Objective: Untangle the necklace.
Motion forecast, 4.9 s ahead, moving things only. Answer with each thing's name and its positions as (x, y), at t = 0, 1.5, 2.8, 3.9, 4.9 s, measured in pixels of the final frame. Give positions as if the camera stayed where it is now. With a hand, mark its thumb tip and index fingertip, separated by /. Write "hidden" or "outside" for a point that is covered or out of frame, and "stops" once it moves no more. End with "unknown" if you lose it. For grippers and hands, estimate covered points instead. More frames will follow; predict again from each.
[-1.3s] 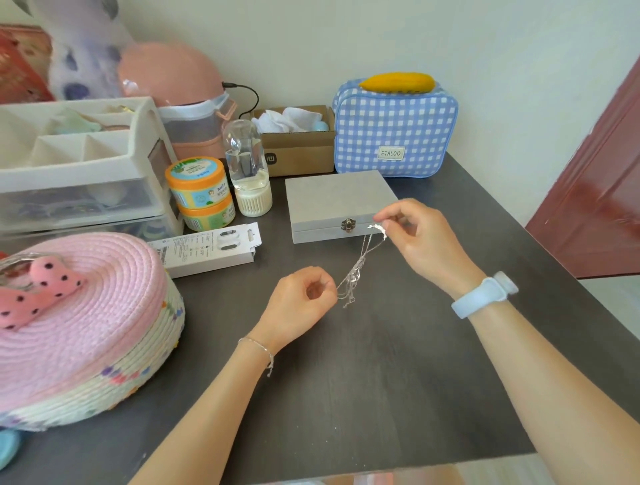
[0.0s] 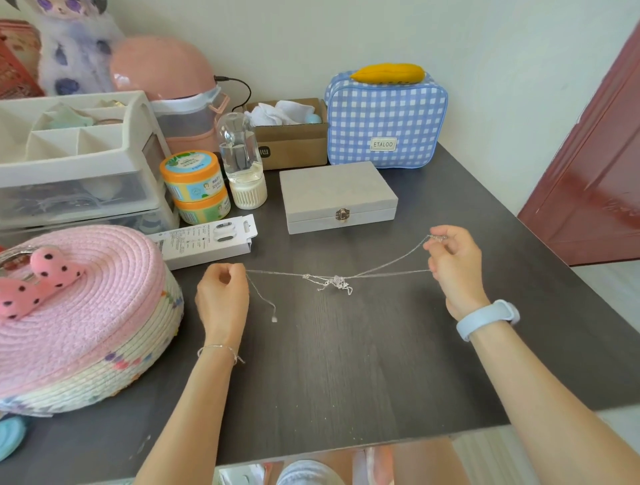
tangled silver chain necklace: (337, 281) (339, 277) (336, 265) stops
left hand: (232, 266)/(242, 269) (327, 268)/(330, 268) (333, 258)/(335, 252) (333, 262)/(331, 256) (326, 255)/(325, 255)
right hand: (431, 243)/(429, 231) (349, 270)/(346, 274) (343, 261)/(343, 265) (344, 261)/(343, 262) (352, 252)/(350, 250)

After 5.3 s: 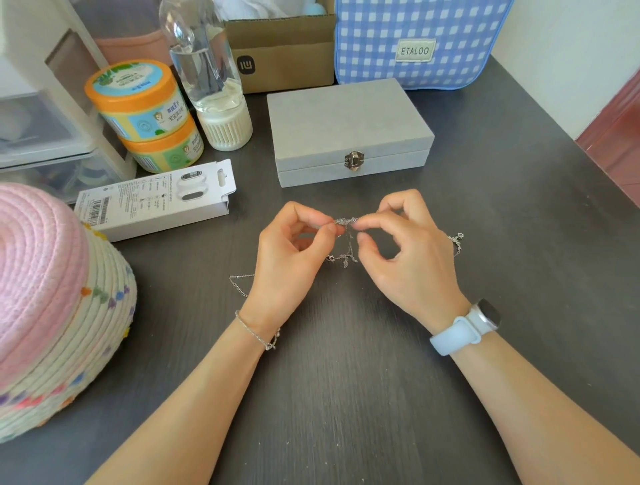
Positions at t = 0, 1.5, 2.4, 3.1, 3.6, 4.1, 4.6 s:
left hand: (334, 224)/(334, 225) (343, 232)/(342, 231) (346, 235)/(344, 235) (330, 226)/(330, 228) (336, 227)/(342, 236) (339, 229)/(341, 227) (333, 223)/(334, 215)
right hand: (362, 229)/(354, 227) (357, 229)/(355, 226) (355, 236)/(355, 240) (354, 238)/(361, 241) (353, 238)/(350, 240) (350, 234)/(349, 231) (357, 232)/(361, 238)

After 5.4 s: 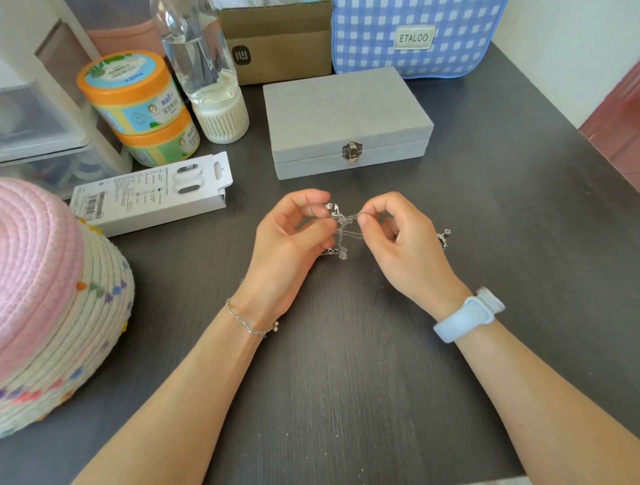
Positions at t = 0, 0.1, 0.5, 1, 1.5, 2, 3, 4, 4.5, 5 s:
tangled silver chain necklace: (342, 226) (345, 227) (350, 235) (349, 235) (362, 224) (354, 229) (344, 228) (334, 222) (323, 231) (327, 230)
left hand: (338, 225)/(333, 198) (336, 225)/(334, 201) (345, 229)/(338, 212) (324, 214)/(314, 199) (356, 233)/(358, 230) (354, 226)/(356, 231) (327, 210)/(326, 219) (304, 201)/(304, 215) (298, 198)/(302, 215) (306, 197)/(309, 211)
right hand: (358, 214)/(362, 222) (360, 212)/(361, 219) (353, 217)/(353, 212) (360, 221)/(344, 215) (365, 209)/(365, 203) (362, 211)/(359, 200) (363, 223)/(357, 231) (393, 184)/(391, 189) (359, 217)/(351, 213) (359, 213)/(352, 221)

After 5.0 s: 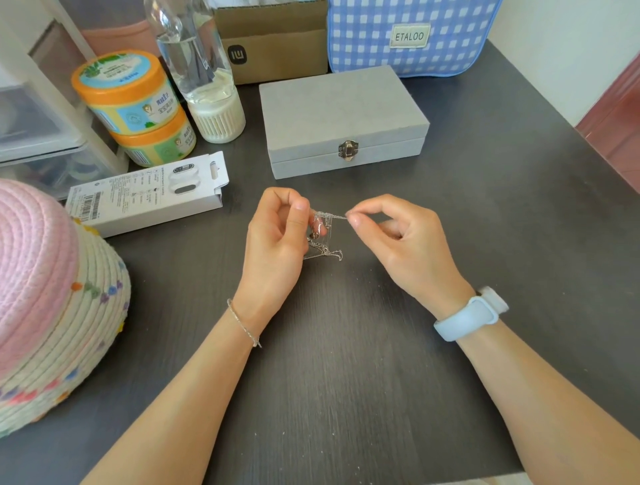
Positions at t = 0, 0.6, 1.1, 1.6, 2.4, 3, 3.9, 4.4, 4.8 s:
tangled silver chain necklace: (323, 229) (321, 233) (326, 242) (328, 240) (332, 248) (331, 242) (335, 246) (338, 234) (345, 237)
left hand: (302, 196)/(304, 210) (305, 196)/(304, 204) (319, 201)/(319, 208) (321, 200)/(319, 211) (337, 221)/(324, 209) (324, 215)/(322, 207) (334, 219)/(324, 216) (335, 229)/(334, 211) (328, 231)/(346, 219)
right hand: (355, 212)/(348, 220) (344, 221)/(337, 212) (340, 228)/(333, 217) (339, 232)/(340, 243) (346, 225)/(347, 238) (344, 236)/(350, 242) (344, 231)/(345, 239) (351, 223)/(351, 229) (356, 221)/(360, 226)

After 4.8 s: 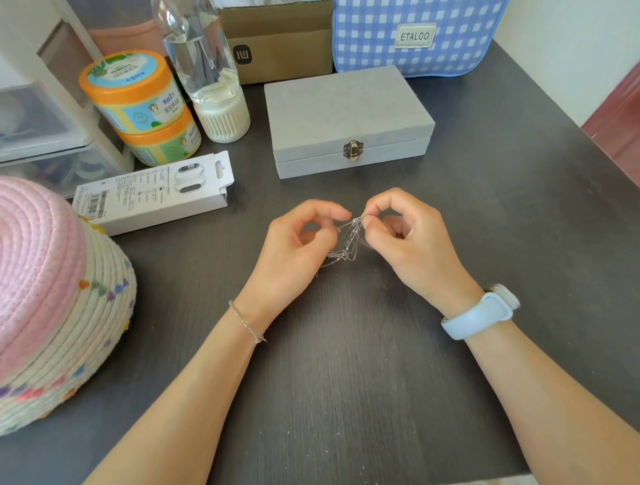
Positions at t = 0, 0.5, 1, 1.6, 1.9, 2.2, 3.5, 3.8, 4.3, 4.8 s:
left hand: (334, 231)/(352, 219) (352, 230)/(352, 238) (337, 217)/(340, 229) (339, 229)/(342, 240) (359, 230)/(359, 224) (346, 226)/(354, 230) (330, 222)/(330, 232) (342, 221)/(340, 232) (345, 229)/(344, 237) (331, 221)/(333, 220)
right hand: (362, 221)/(366, 226) (354, 227)/(360, 230) (360, 222)/(357, 224) (375, 216)/(375, 213) (360, 216)/(362, 219) (371, 209)/(372, 211) (384, 213)/(381, 210) (355, 223)/(350, 222) (356, 229)/(357, 233) (356, 226)/(360, 236)

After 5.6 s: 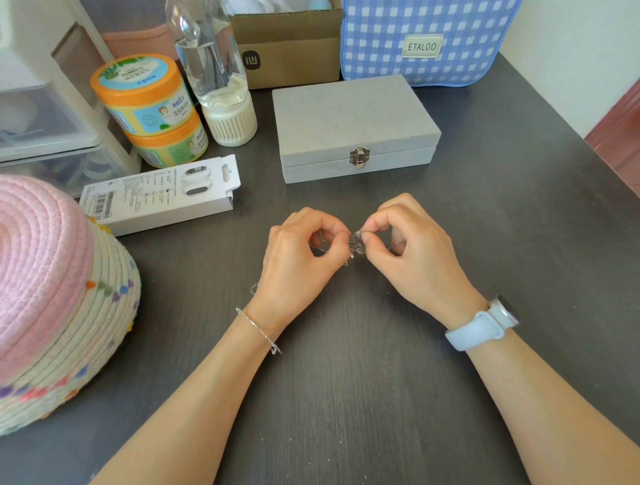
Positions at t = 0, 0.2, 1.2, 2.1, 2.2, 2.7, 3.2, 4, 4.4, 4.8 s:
left hand: (349, 233)/(351, 240) (356, 233)/(358, 240) (355, 239)/(355, 243) (347, 229)/(348, 226) (353, 233)/(357, 231) (355, 246)/(353, 249) (347, 231)/(344, 238) (360, 241)/(364, 248) (348, 231)/(351, 237) (348, 237)/(351, 241)
right hand: (363, 234)/(363, 235) (360, 233)/(359, 235) (361, 237)/(360, 241) (367, 226)/(367, 237) (362, 228)/(363, 240) (365, 231)/(358, 235) (375, 220)/(370, 224) (364, 223)/(362, 228) (360, 228)/(356, 230) (367, 233)/(366, 237)

